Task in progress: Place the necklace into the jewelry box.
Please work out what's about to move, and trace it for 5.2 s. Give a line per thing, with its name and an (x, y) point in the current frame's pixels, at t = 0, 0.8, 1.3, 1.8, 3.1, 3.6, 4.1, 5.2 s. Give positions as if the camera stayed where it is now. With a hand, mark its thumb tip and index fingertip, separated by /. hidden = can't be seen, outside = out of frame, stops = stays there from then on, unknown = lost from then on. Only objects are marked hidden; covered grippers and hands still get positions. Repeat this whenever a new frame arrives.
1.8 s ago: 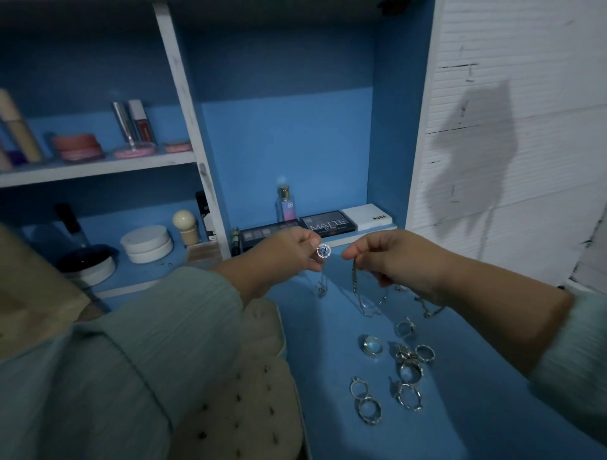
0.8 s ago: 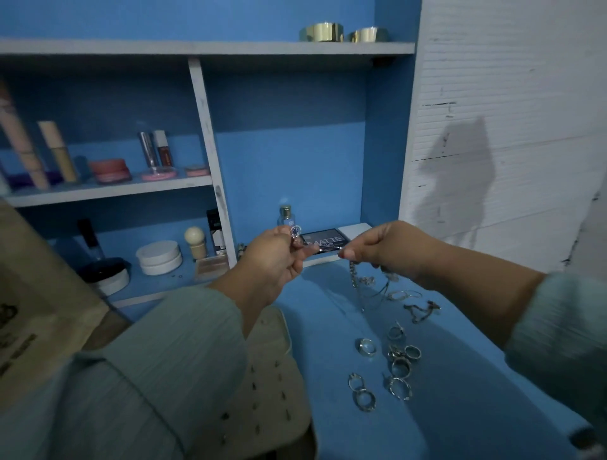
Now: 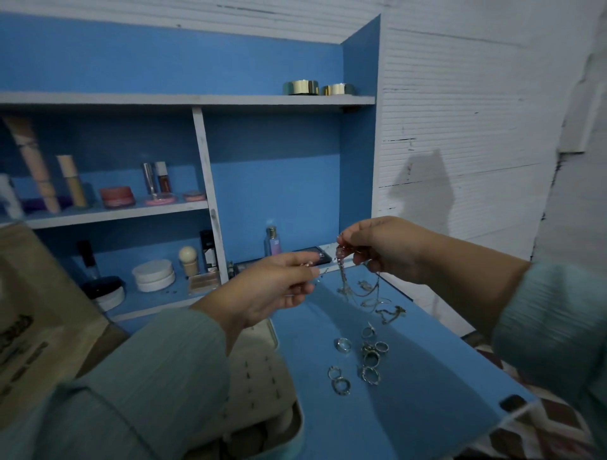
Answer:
silver necklace with round pendant: (340, 266) (338, 283) (338, 257) (331, 264) (217, 272) (203, 326) (211, 345) (217, 349)
left hand: (318, 267)/(324, 258) (300, 237)/(312, 254) (301, 231)/(312, 259) (316, 245)/(334, 248) (191, 246)/(200, 247) (195, 305)/(194, 315) (191, 326)/(208, 329) (200, 340)/(192, 336)
right hand: (344, 236)/(338, 244) (334, 272)/(332, 274) (339, 240)/(334, 245) (328, 230)/(327, 232) (233, 254)/(224, 252) (213, 311)/(203, 314) (227, 323)/(207, 333) (219, 334)/(212, 339)

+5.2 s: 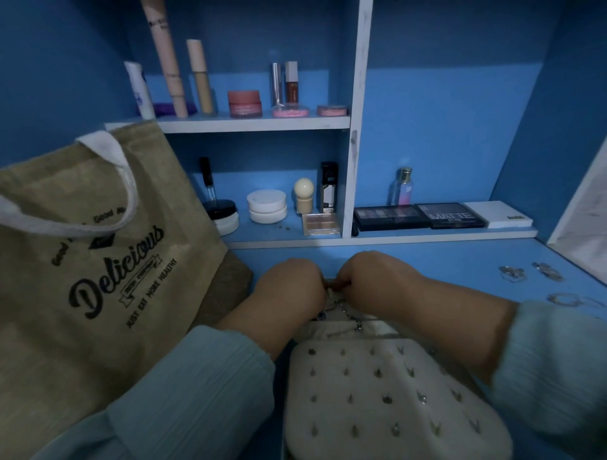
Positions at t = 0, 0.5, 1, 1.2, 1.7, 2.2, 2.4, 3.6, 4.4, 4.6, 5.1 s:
left hand: (319, 291)/(307, 283) (320, 281)/(317, 280) (320, 284)/(320, 282) (319, 284)/(317, 282) (319, 282)/(321, 280) (319, 286)/(315, 286) (323, 285)/(314, 291) (329, 292)/(338, 286) (322, 310)/(328, 302) (311, 313)/(330, 305) (332, 315)/(333, 311)
right hand: (346, 292)/(334, 293) (344, 285)/(328, 285) (348, 286)/(327, 291) (347, 285)/(327, 287) (345, 281)/(326, 286) (345, 283)/(331, 288) (344, 286)/(330, 287) (347, 300)/(342, 301) (353, 305)/(342, 306) (353, 313)/(340, 313) (346, 324)/(335, 320)

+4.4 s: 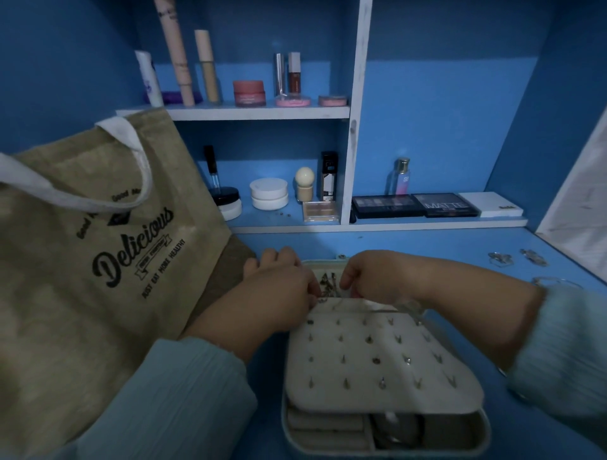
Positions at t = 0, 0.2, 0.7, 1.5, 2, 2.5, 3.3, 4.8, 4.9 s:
thin silver necklace with small charm: (534, 257) (534, 257) (534, 257) (534, 257) (534, 257) (534, 257) (534, 257) (548, 254) (557, 254)
small bunched silver necklace: (500, 258) (500, 258) (500, 258) (500, 258) (500, 258) (500, 258) (500, 258) (484, 272) (485, 272)
left hand: (320, 287)/(326, 281) (310, 290)/(328, 284) (330, 292)/(330, 289) (319, 275)/(328, 279) (334, 289)/(326, 287) (333, 288)/(334, 291) (492, 261)/(483, 262) (490, 253)/(456, 248) unknown
right hand: (349, 283)/(339, 286) (348, 291)/(337, 292) (342, 299)/(332, 297) (355, 287)/(329, 294) (346, 291)/(329, 297) (348, 296)/(336, 295) (576, 274)/(571, 275) (560, 251)/(559, 255) (569, 244)/(568, 250)

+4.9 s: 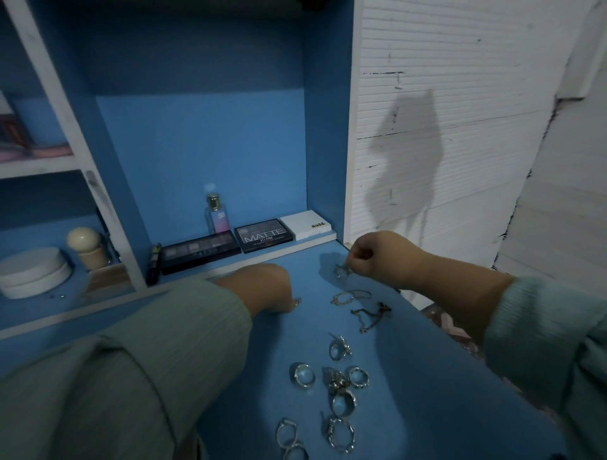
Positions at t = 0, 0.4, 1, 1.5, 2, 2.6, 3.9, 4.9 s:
thin silver necklace with small charm: (341, 271) (329, 247) (300, 307) (223, 365) (82, 353) (105, 309) (57, 398) (57, 385)
right hand: (346, 260)/(349, 264) (330, 233)/(328, 245) (340, 252)/(332, 265) (278, 317)/(274, 342) (160, 327)/(114, 342) (191, 304)/(198, 330) (127, 308)/(109, 338) (36, 339)/outside

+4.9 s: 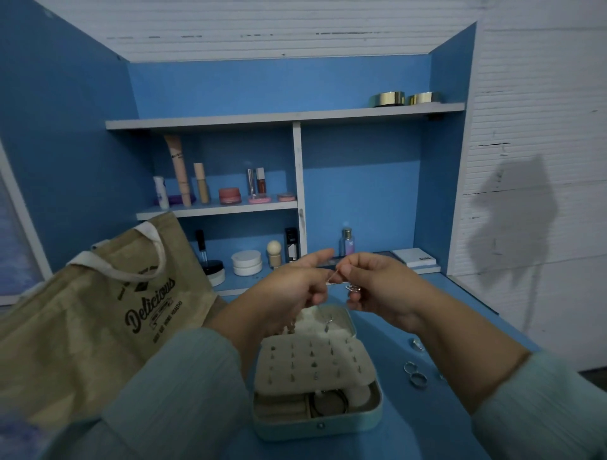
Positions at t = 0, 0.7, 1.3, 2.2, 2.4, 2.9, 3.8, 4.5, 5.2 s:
thin silver necklace with small charm: (340, 285) (317, 286) (313, 275) (314, 296) (313, 304) (307, 312) (314, 328) (319, 329) (313, 328)
left hand: (318, 291)/(333, 254) (308, 273)/(309, 234) (314, 244)/(312, 217) (310, 276)/(314, 262) (311, 277)/(313, 265) (301, 303)/(303, 299) (302, 306)/(304, 306) (308, 311)/(307, 314) (304, 322)/(307, 323)
right hand: (337, 266)/(333, 272) (329, 263)/(323, 252) (313, 278)/(311, 290) (319, 283)/(317, 286) (313, 289)/(314, 294) (311, 303)/(302, 306) (314, 307)/(302, 312) (312, 312)/(310, 314) (316, 335)/(318, 335)

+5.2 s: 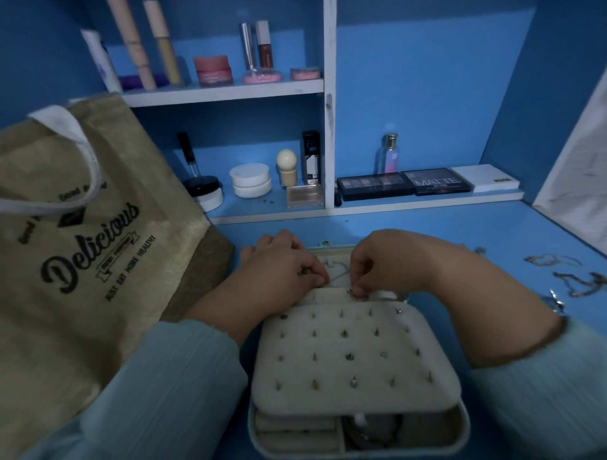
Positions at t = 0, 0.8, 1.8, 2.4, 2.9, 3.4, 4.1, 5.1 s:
dark metal chain necklace: (580, 283) (580, 283) (580, 283) (580, 283) (580, 283) (568, 288) (595, 268) (545, 277)
left hand: (329, 270)/(333, 271) (333, 277)/(335, 279) (333, 286)/(332, 283) (384, 270)/(381, 270) (467, 242)/(467, 230) (476, 247)/(476, 248) (598, 268)/(595, 262) (553, 245)/(546, 247)
right hand: (347, 291)/(351, 292) (336, 265)/(333, 266) (350, 269)/(331, 284) (420, 253)/(412, 269) (581, 249)/(561, 249) (593, 285)/(583, 276) (601, 245)/(606, 250) (576, 251)/(572, 251)

